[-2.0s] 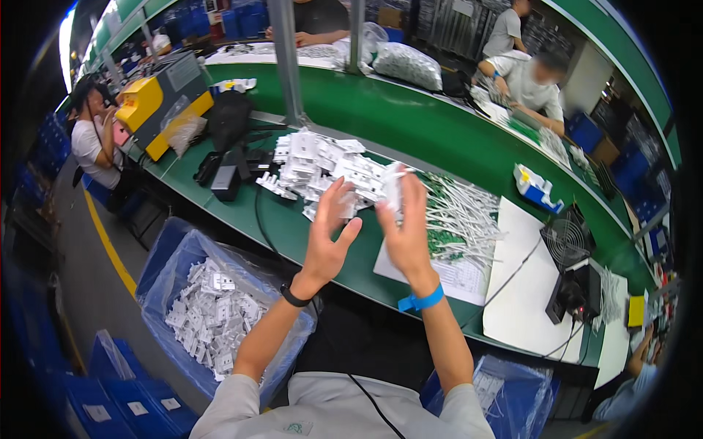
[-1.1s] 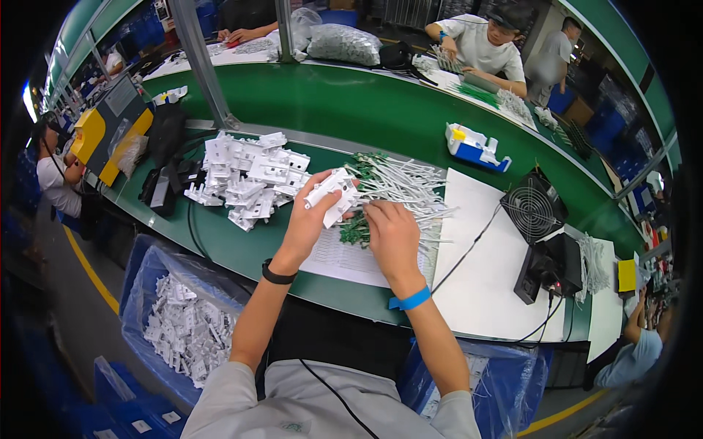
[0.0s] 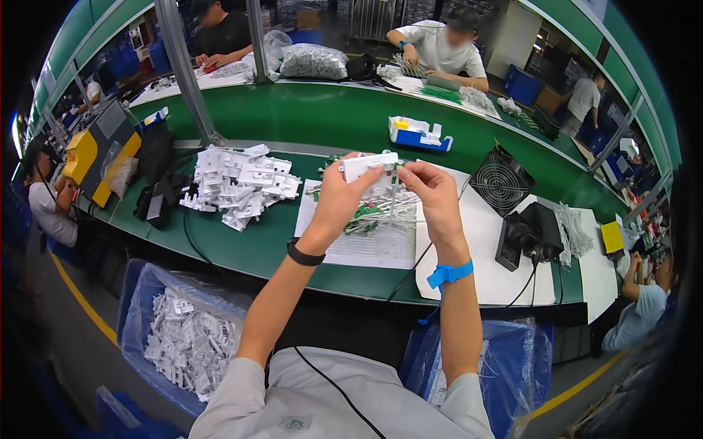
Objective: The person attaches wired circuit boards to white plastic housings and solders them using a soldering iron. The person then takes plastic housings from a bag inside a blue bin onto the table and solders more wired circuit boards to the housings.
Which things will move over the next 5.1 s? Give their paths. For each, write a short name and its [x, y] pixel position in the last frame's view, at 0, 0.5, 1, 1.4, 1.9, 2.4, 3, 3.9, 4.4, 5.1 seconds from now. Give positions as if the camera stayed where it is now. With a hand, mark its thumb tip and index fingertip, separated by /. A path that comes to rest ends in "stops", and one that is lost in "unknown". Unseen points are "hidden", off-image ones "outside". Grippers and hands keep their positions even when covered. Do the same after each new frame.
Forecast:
white plastic housing: [369, 168] [364, 197] [387, 199] [387, 212] [367, 207] [407, 178] [470, 251] [468, 253] [467, 246] [462, 240]
green circuit board with white wire: [395, 173] [389, 200] [408, 202] [405, 222] [384, 194] [411, 166] [477, 259] [474, 250] [474, 245] [470, 242]
black soldering iron: [535, 248] [535, 248] [535, 248] [535, 248] [535, 248] [535, 248] [531, 248] [541, 259] [529, 269] [508, 268]
left hand: [378, 168]/[378, 163] [372, 191]/[373, 189] [393, 195]/[391, 192] [395, 223]/[400, 199] [380, 188]/[383, 181] [409, 169]/[404, 164] [470, 254]/[476, 238] [466, 246]/[474, 238] [459, 259]/[473, 247] [450, 246]/[463, 244]
right hand: [400, 171]/[398, 169] [391, 195]/[389, 200] [410, 202]/[409, 203] [411, 217]/[408, 212] [394, 194]/[390, 190] [397, 209]/[396, 194] [518, 242]/[521, 248] [543, 249]/[543, 249] [534, 263]/[534, 264] [519, 258]/[516, 262]

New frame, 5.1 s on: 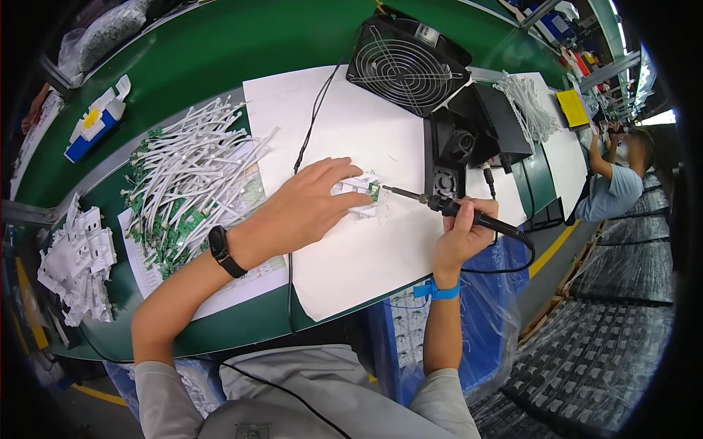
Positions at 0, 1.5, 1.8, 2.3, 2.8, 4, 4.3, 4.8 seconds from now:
right hand: [467, 198]/[465, 205] [478, 200]/[474, 208] [470, 206]/[469, 215] [447, 197]/[450, 201] [449, 194]/[451, 198] [449, 200]/[451, 206] [440, 201]/[443, 207] [443, 202]/[444, 206]

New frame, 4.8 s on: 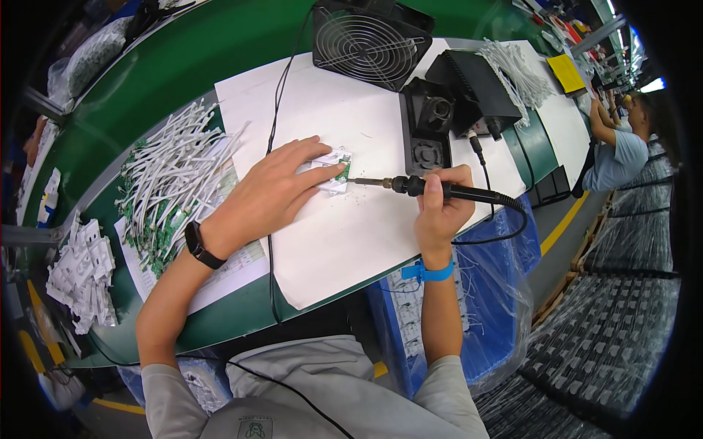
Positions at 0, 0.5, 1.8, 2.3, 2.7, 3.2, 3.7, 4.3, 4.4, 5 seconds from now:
white plastic housing: [332, 171] [334, 172] [342, 171] stops
green circuit board with white wire: [343, 170] [344, 170] [348, 153] stops
black soldering iron: [417, 187] [418, 187] [435, 171] [421, 176] [423, 176] [424, 178] [424, 179] [407, 175] stops
left hand: [312, 188]/[338, 167] [314, 188]/[341, 169] [334, 192]/[338, 168] [349, 209]/[340, 178] [349, 208]/[340, 179] [347, 208]/[340, 178] [351, 212]/[343, 178] [351, 212]/[339, 184] [350, 213]/[339, 183] [338, 207]/[334, 189]
right hand: [423, 175]/[426, 180] [426, 175]/[430, 180] [443, 170]/[449, 167] [432, 168]/[435, 173] [432, 165]/[435, 173] [439, 163]/[439, 176] [437, 170]/[439, 178] [414, 169]/[421, 173] [417, 168]/[423, 173] [422, 165]/[424, 174]

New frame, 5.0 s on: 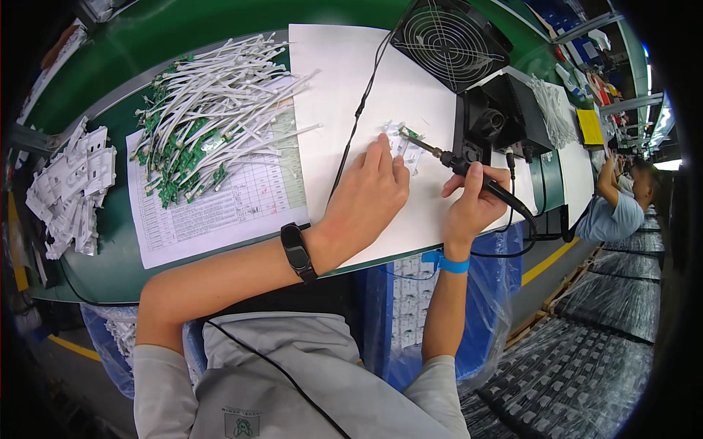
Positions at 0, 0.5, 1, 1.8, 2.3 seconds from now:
white plastic housing: [402, 147] [403, 147] [406, 149] [401, 30] hidden
black soldering iron: [461, 166] [516, 193] [519, 138] [501, 130] [501, 130]
left hand: [385, 178]/[386, 160] [400, 189]/[392, 155] [400, 188]/[393, 158] [408, 89]/[380, 44] outside
right hand: [476, 161]/[474, 169] [529, 191]/[524, 197] [509, 123]/[510, 128] [496, 137]/[511, 128] [497, 166]/[507, 161]

